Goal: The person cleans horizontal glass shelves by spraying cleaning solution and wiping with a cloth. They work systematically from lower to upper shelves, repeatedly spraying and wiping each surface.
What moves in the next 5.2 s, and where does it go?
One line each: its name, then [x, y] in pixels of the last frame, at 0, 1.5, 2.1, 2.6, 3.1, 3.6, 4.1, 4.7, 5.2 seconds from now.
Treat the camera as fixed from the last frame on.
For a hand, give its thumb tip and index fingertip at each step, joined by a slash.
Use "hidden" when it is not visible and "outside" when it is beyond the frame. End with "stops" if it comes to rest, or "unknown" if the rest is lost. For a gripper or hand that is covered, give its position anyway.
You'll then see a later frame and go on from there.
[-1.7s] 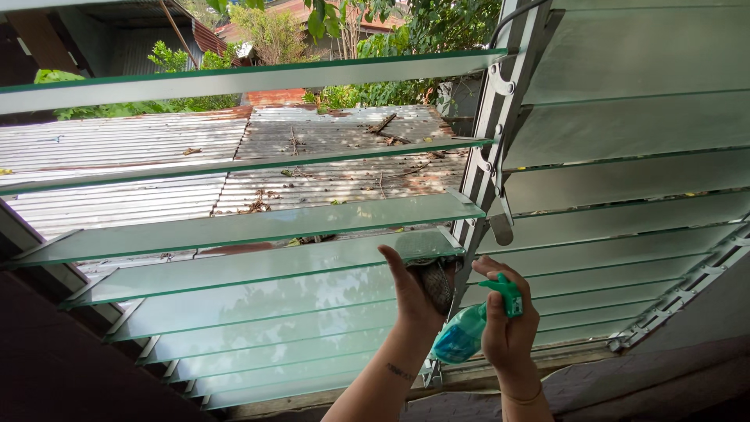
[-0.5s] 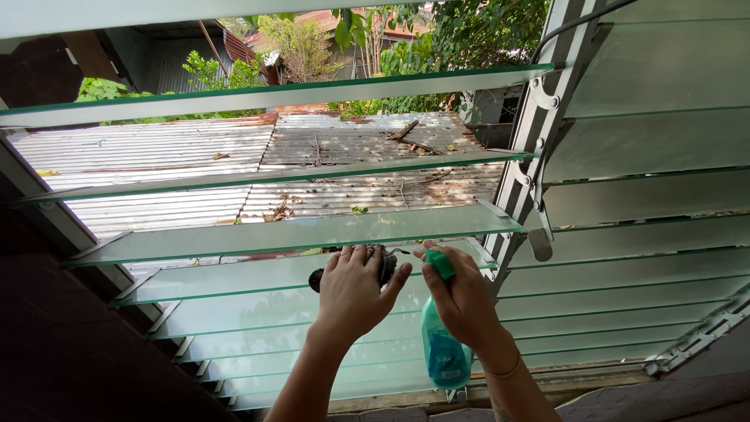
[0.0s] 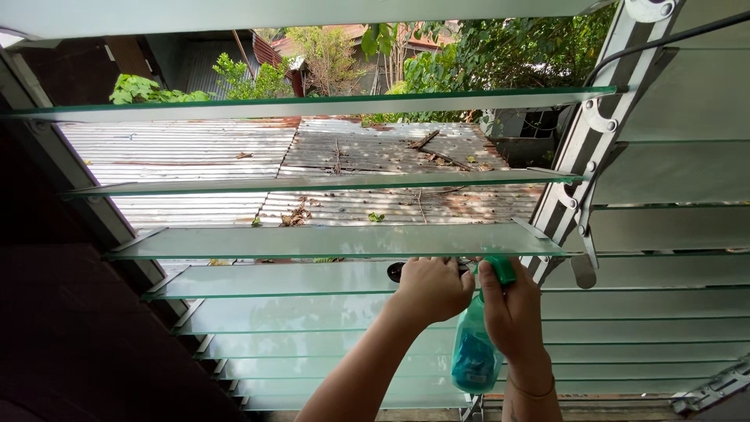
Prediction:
dark cleaning cloth: [424, 270] [337, 268] [226, 277] [221, 266] [245, 281] [233, 302] [244, 294] [259, 235] [334, 239]
green spray bottle: [480, 332] [448, 338] [399, 355] [396, 363] [415, 367] [414, 366] [422, 372] [460, 352] [497, 365]
left hand: [464, 273]/[446, 274] [371, 270]/[360, 262] [240, 283]/[240, 266] [233, 266]/[221, 252] [268, 277]/[273, 266] [238, 288]/[232, 274] [224, 281]/[232, 271] [269, 259]/[255, 224] [369, 249]/[367, 215]
right hand: [486, 265]/[482, 259] [459, 288]/[452, 278] [397, 306]/[392, 294] [393, 311]/[389, 299] [414, 321]/[408, 307] [419, 323]/[411, 309] [425, 330]/[419, 316] [441, 280]/[435, 267] [475, 275]/[472, 278]

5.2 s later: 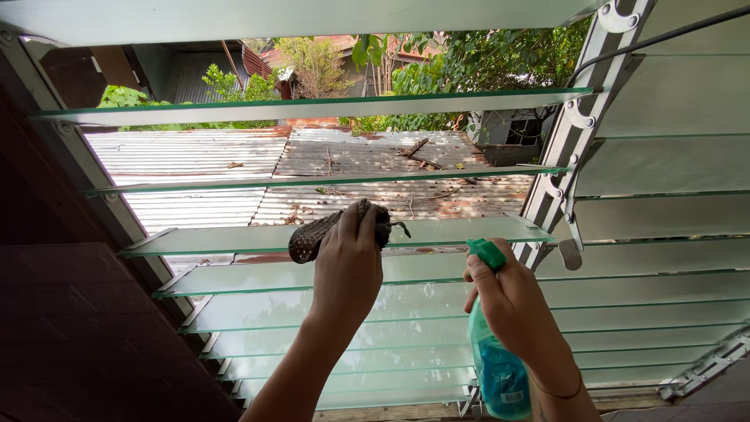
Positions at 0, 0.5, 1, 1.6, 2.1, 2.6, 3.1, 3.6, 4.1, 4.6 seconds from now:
dark cleaning cloth: [340, 231] [417, 222] [410, 231] [484, 228] [452, 223] [476, 231] [392, 235] [321, 244] [235, 256] [241, 255]
green spray bottle: [497, 340] [530, 327] [519, 345] [531, 341] [529, 314] [541, 329] [505, 319] [451, 319] [423, 321] [372, 317]
left hand: [373, 239]/[370, 208] [463, 230]/[451, 237] [458, 247]/[448, 224] [526, 259]/[526, 218] [503, 240]/[490, 206] [536, 258]/[522, 229] [434, 252]/[426, 224] [355, 251]/[350, 227] [269, 256]/[266, 234] [273, 261]/[270, 235]
right hand: [473, 258]/[470, 263] [564, 266]/[563, 254] [533, 285]/[553, 264] [563, 289]/[572, 267] [556, 243]/[542, 226] [598, 259]/[580, 243] [539, 258]/[530, 239] [476, 261]/[464, 243] [442, 262]/[433, 244] [360, 244]/[353, 247]

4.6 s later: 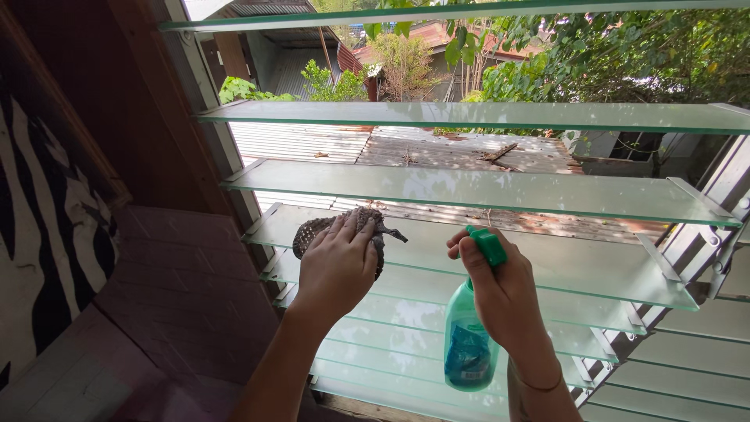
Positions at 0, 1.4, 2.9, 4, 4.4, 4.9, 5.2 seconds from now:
dark cleaning cloth: [340, 237] [304, 239] [291, 222] [385, 229] [365, 241] [371, 253] [368, 257]
green spray bottle: [471, 319] [423, 316] [416, 305] [537, 333] [576, 352] [554, 347] [556, 351]
left hand: [369, 246]/[366, 221] [333, 238]/[314, 211] [321, 207]/[306, 203] [426, 240]/[415, 209] [403, 240]/[391, 210] [431, 266]/[401, 228] [392, 260]/[389, 240]
right hand: [468, 241]/[456, 243] [391, 229]/[394, 245] [389, 231]/[397, 247] [569, 271]/[545, 262] [622, 289]/[595, 280] [588, 280]/[568, 272] [599, 282]/[572, 275]

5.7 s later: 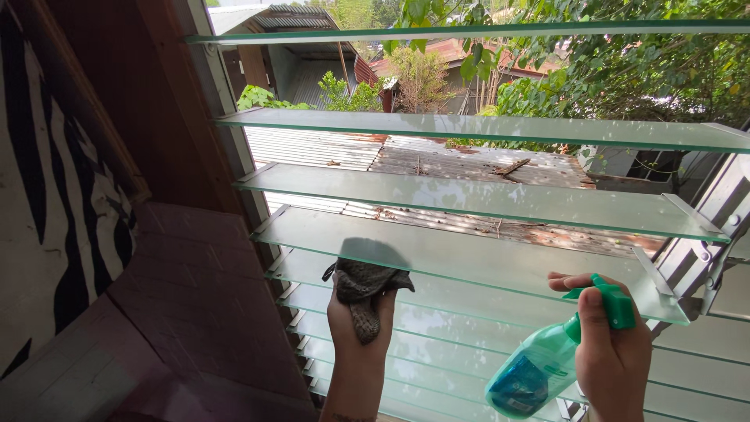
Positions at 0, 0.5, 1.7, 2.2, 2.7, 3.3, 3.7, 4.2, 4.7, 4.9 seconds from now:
dark cleaning cloth: [368, 277] [323, 238] [315, 237] [383, 249] [463, 274] [536, 270] [576, 285] [605, 287] [581, 371] [567, 365]
green spray bottle: [546, 356] [489, 330] [491, 331] [534, 352] [614, 381] [640, 391] [661, 399] [712, 421] [678, 400] [673, 383]
left hand: [340, 270]/[359, 251] [304, 229]/[310, 213] [296, 224]/[305, 208] [368, 237]/[379, 222] [453, 267]/[458, 250] [520, 257]/[538, 249] [555, 269]/[573, 265] [590, 271]/[612, 271] [548, 341]/[584, 338] [528, 337]/[562, 332]
right hand: [591, 287]/[572, 282] [504, 267]/[495, 265] [505, 270]/[500, 265] [577, 298]/[558, 287] [695, 337]/[659, 325] [708, 345]/[677, 325] [735, 356]/[701, 334] outside [692, 338]/[711, 342] [658, 314]/[702, 330]

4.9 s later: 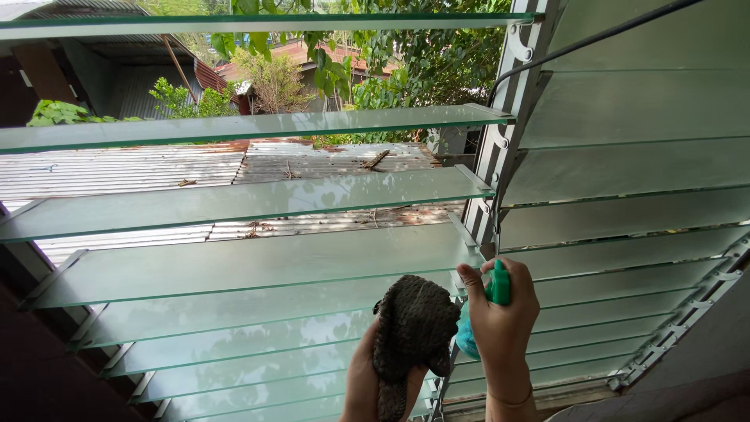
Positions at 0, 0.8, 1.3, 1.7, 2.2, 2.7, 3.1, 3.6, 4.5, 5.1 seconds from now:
dark cleaning cloth: [414, 331] [382, 246] [435, 220] [430, 221] [359, 241] [232, 261] [177, 272] [97, 274] [224, 241] [271, 259]
green spray bottle: [477, 319] [489, 325] [496, 331] [490, 333] [470, 333] [420, 334] [403, 332] [400, 331] [401, 337] [415, 342]
left hand: [380, 318]/[406, 304] [376, 283]/[378, 267] [457, 226]/[452, 211] [460, 244]/[451, 221] [393, 248]/[383, 228] [274, 264]/[265, 245] [209, 270]/[204, 250] [130, 265]/[131, 249] [255, 242]/[254, 227] [286, 261]/[292, 252]
right hand: [459, 268]/[488, 271] [473, 269]/[502, 270] [496, 276]/[514, 279] [496, 277]/[510, 279] [482, 275]/[488, 279] [417, 284]/[430, 284] [400, 282]/[414, 279] [400, 279]/[412, 277] [397, 296]/[416, 285] [408, 298]/[428, 287]

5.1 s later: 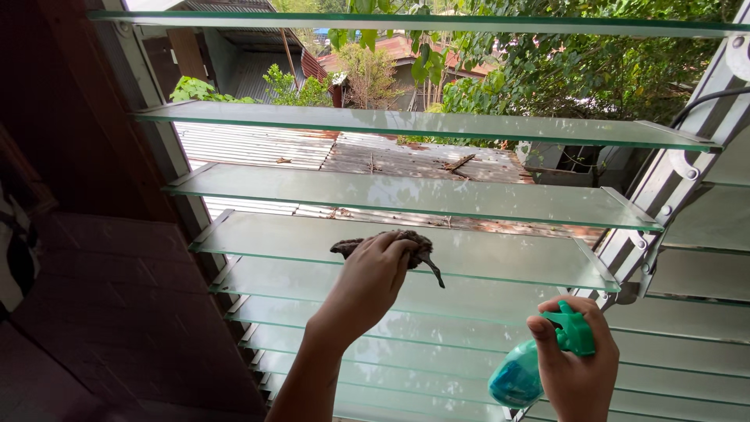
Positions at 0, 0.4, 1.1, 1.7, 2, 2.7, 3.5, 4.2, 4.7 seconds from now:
dark cleaning cloth: [393, 247] [450, 293] [293, 267] [261, 348] [273, 296] [245, 289] [291, 288] [282, 298] [283, 283]
green spray bottle: [530, 363] [521, 351] [493, 355] [489, 364] [476, 367] [496, 371] [500, 369] [521, 378] [506, 367]
left hand: [409, 252]/[413, 244] [436, 312]/[448, 287] [297, 275]/[291, 262] [235, 342]/[251, 318] [249, 293]/[256, 273] [223, 281]/[228, 261] [280, 284]/[290, 270] [287, 318]/[286, 311] [320, 278]/[315, 280]
right hand: [529, 316]/[551, 308] [536, 314]/[551, 307] [497, 321]/[515, 308] [487, 323]/[506, 313] [470, 322]/[485, 315] [491, 328]/[507, 321] [494, 330]/[509, 320] [520, 338]/[535, 332] [512, 350]/[514, 329]

